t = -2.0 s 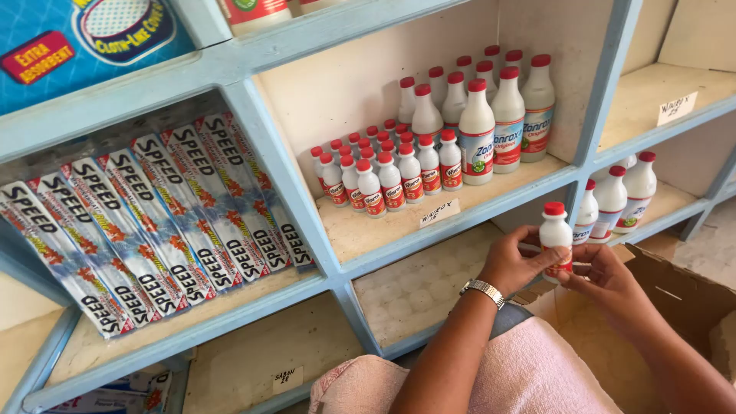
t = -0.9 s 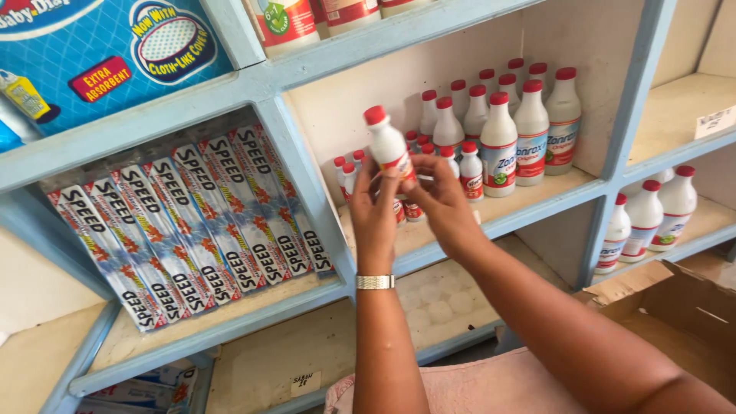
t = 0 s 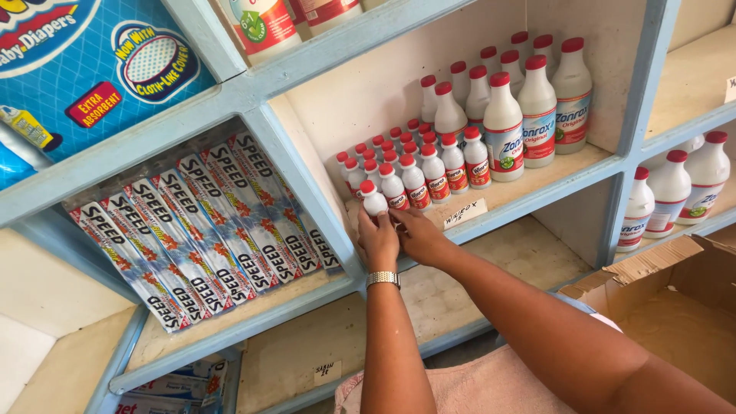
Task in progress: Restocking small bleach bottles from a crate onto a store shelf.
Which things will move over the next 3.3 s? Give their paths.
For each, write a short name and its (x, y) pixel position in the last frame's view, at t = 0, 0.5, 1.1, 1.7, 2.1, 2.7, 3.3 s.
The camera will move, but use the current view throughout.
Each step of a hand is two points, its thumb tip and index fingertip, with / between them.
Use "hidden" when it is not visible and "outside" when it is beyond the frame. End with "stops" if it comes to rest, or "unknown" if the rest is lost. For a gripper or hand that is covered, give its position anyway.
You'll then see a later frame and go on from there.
small white bleach bottle with red cap: (375, 207) (378, 200) (370, 197) (360, 192) (363, 189) (358, 190) (357, 193)
left hand: (383, 210)/(363, 198) (394, 209)/(373, 218) (384, 212)/(372, 208) (370, 211)/(364, 204) (370, 206)/(364, 201) (369, 207)/(360, 204) (371, 211)/(365, 198)
right hand: (397, 233)/(389, 207) (399, 225)/(386, 214) (386, 227)/(375, 215) (375, 229)/(365, 216) (373, 228)/(361, 214) (372, 230)/(364, 216) (369, 231)/(365, 219)

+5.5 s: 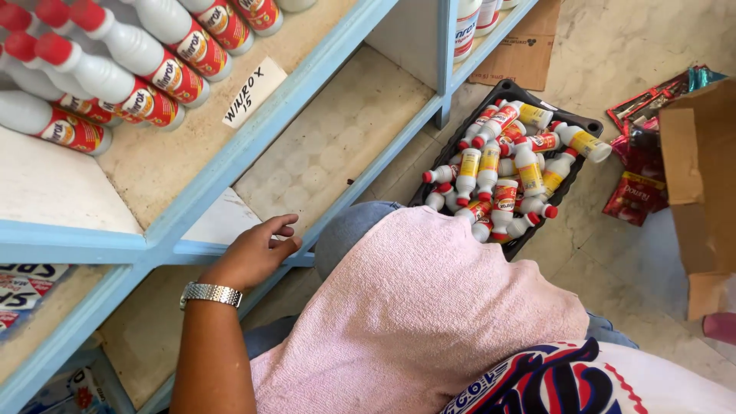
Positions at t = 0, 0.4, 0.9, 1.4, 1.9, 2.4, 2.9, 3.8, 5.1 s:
small white bleach bottle with red cap: hidden hidden hidden hidden (495, 171) (509, 145) (489, 124) (315, 125) (108, 136)
left hand: (300, 243)/(296, 219) (302, 243)/(298, 223) (344, 196)/(344, 171) (466, 173)/(466, 153) (460, 183)/(468, 156) (504, 142)/(487, 126) (496, 116)/(469, 91) (332, 138)/(288, 84) (152, 150)/(69, 147)

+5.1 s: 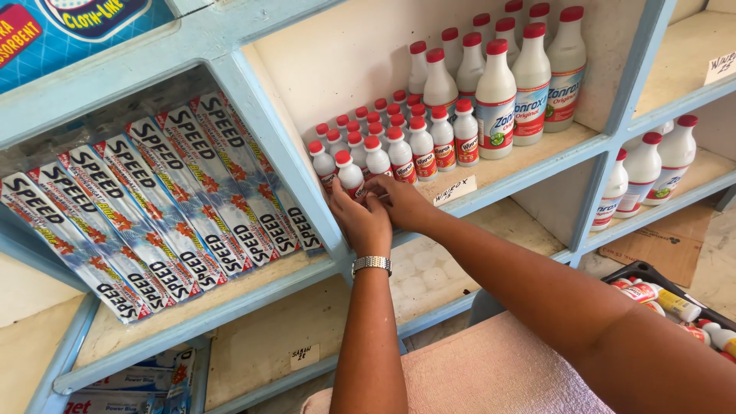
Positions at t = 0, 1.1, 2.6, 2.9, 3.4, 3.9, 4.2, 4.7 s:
small white bleach bottle with red cap: (351, 178) (345, 167) (354, 161) stops
small white bleach bottle with red cap: hidden hidden hidden hidden (601, 315) (583, 290) (567, 269) (565, 249)
left hand: (370, 193)/(333, 177) (369, 184)/(353, 174) (542, 282)/(543, 273) (547, 280)/(545, 269) (550, 282)/(546, 271) (550, 281)/(552, 267) (564, 270)/(574, 246) (574, 231)/(555, 222)
right hand: (370, 199)/(367, 187) (371, 222)/(368, 203) (595, 323)/(572, 301) (597, 335)/(578, 303) (609, 332)/(588, 303) (587, 305)/(580, 274) (569, 287)/(557, 261) (577, 276)/(566, 252)

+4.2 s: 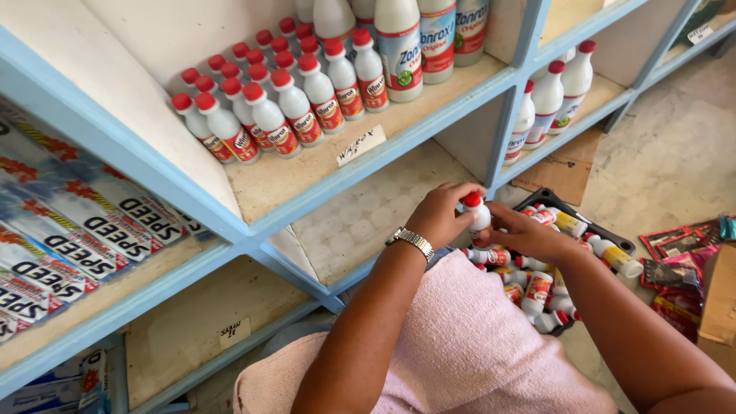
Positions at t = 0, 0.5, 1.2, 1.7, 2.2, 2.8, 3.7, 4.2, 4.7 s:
small white bleach bottle with red cap: (478, 219) (474, 200) (443, 156) (282, 126) (255, 148) (251, 157) (229, 153) stops
left hand: (474, 222)/(483, 195) (479, 181)/(462, 173) (461, 165)/(435, 104) (299, 134)/(250, 84) (265, 155)/(224, 129) (276, 166)/(248, 157) (263, 162)/(243, 160) (268, 159)/(249, 156) (271, 153)/(245, 157)
right hand: (481, 237)/(471, 211) (487, 225)/(477, 201) (462, 185)/(448, 162) (313, 166)/(303, 138) (279, 168)/(278, 150) (282, 185)/(266, 152) (284, 202)/(278, 185) (285, 198)/(275, 188) (286, 202)/(281, 188)

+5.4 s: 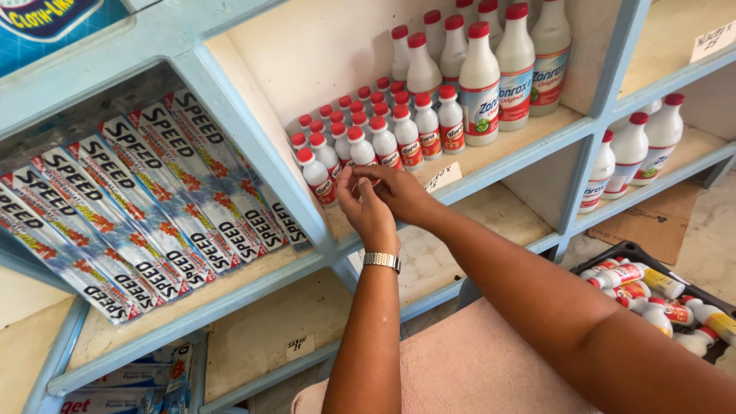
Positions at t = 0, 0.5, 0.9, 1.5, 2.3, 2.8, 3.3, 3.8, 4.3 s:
small white bleach bottle with red cap: hidden hidden (574, 282) (550, 294) (558, 292) (557, 272) (562, 263) (556, 260) (400, 211)
left hand: (362, 177)/(350, 166) (366, 176)/(359, 165) (492, 192)/(492, 175) (534, 283)/(535, 265) (541, 285)/(540, 270) (547, 270)/(551, 246) (566, 247)/(555, 218) (561, 242)/(552, 206) (399, 175)/(391, 151)
right hand: (367, 188)/(355, 168) (376, 187)/(365, 164) (513, 178)/(495, 160) (560, 306)/(551, 286) (558, 314)/(562, 290) (550, 301)/(546, 273) (567, 291)/(550, 269) (561, 281)/(548, 255) (421, 238)/(414, 196)

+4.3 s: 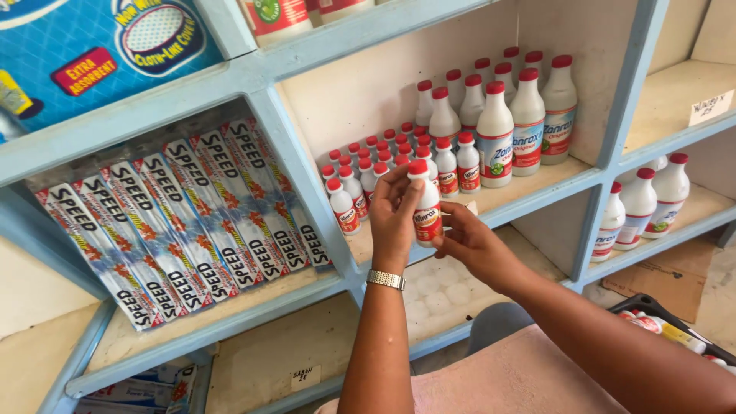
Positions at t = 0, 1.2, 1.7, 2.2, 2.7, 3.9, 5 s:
small white bleach bottle with red cap: (424, 204) (371, 194) (366, 194) (365, 192) (366, 188) (365, 182) (379, 176)
left hand: (421, 184)/(414, 166) (363, 194)/(361, 183) (364, 197)/(356, 184) (364, 207)/(353, 186) (367, 208)/(353, 194) (372, 205)/(356, 192) (402, 183)/(398, 173)
right hand: (435, 238)/(430, 205) (385, 218)/(390, 199) (385, 221)/(381, 204) (388, 223)/(377, 202) (384, 225)/(375, 207) (385, 240)/(379, 210) (428, 191)/(423, 179)

